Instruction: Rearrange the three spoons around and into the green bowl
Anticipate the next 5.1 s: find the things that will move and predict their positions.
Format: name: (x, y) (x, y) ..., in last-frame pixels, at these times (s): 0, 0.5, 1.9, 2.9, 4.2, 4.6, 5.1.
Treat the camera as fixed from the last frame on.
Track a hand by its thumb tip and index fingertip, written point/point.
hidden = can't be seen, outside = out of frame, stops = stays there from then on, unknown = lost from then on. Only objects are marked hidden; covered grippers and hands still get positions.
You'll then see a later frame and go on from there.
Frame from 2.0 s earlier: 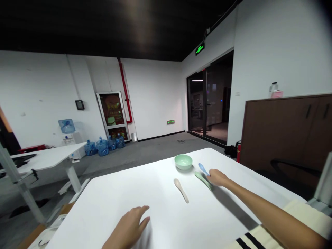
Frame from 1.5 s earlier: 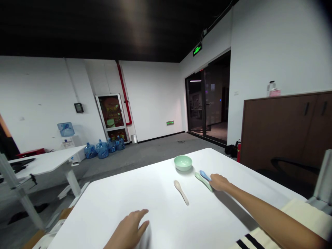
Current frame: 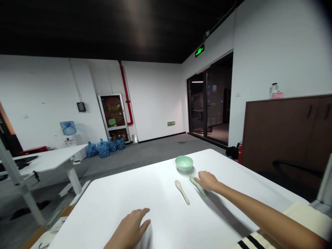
blue spoon: (205, 175) (205, 175) (207, 177) hidden (187, 166) stops
right hand: (194, 178)/(200, 180) (193, 187)/(192, 173) (214, 183)/(214, 182) (186, 166)/(189, 166) (199, 183)/(199, 172) (199, 179)/(199, 174) (187, 163)/(190, 163)

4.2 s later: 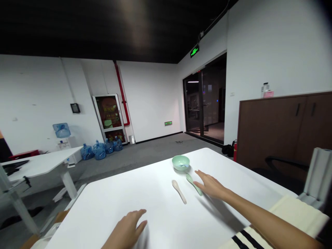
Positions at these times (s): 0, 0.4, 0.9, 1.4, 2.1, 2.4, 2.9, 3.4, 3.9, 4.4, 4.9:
blue spoon: (183, 165) (183, 165) (181, 165) (180, 163) (179, 180) (180, 181) (180, 183) (177, 182) (176, 185) stops
right hand: (195, 182)/(195, 171) (195, 177)/(195, 173) (184, 162)/(186, 163) (184, 163)/(185, 164) (186, 186)/(188, 189) (185, 189)/(188, 192) (187, 191)/(189, 194) (182, 184)/(185, 187) (179, 190)/(180, 187) (180, 191)/(180, 189) (177, 194)/(179, 192)

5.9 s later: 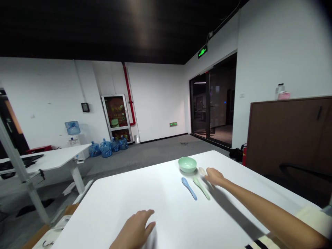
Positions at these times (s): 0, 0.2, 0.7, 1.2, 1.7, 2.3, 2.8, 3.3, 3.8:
beige spoon: (204, 174) (208, 176) (210, 178) (210, 179) (210, 179) (212, 179) stops
right hand: (207, 177)/(209, 178) (210, 179)/(211, 179) (212, 181)/(213, 181) (214, 182)/(213, 182) (213, 183)/(213, 182) (207, 174)/(209, 175) (206, 178)/(207, 178) (208, 183)/(207, 180) (211, 181)/(211, 180)

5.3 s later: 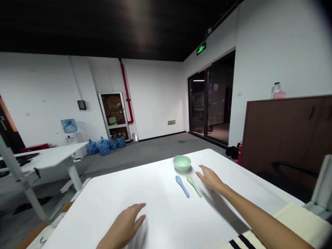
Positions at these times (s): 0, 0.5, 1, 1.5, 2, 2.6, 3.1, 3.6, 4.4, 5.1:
beige spoon: (202, 179) (202, 179) (202, 179) (202, 179) (202, 179) (204, 179) (205, 179) (205, 179) (204, 179) (177, 183)
right hand: (198, 173)/(199, 166) (197, 174)/(197, 167) (199, 174)/(199, 168) (201, 173)/(203, 170) (204, 175)/(206, 174) (206, 181)/(209, 181) (207, 184)/(209, 182) (208, 185)/(209, 183) (208, 184)/(209, 183) (183, 190)/(185, 189)

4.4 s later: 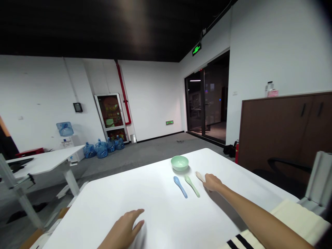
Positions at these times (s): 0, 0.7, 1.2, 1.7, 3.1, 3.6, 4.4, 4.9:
blue spoon: (181, 187) (181, 187) (181, 187) (176, 184) (201, 171) (207, 178) stops
beige spoon: (202, 179) (175, 184) (172, 189) stops
right hand: (206, 184)/(207, 183) (181, 191)/(183, 190) (176, 194)/(177, 191) (182, 189)/(181, 186) (200, 175)/(203, 176) (175, 197)/(177, 192) (208, 179)/(209, 178) (209, 181)/(213, 180)

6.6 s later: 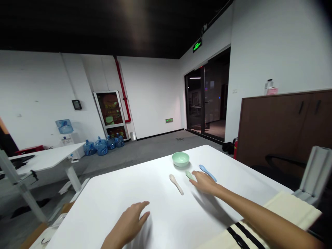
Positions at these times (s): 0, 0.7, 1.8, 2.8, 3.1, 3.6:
beige spoon: (176, 184) (174, 182) (182, 161) stops
right hand: (191, 180)/(192, 176) (179, 189)/(180, 186) (183, 160)/(186, 161) (196, 178)/(195, 170) (195, 176)/(195, 171) (184, 159)/(186, 159)

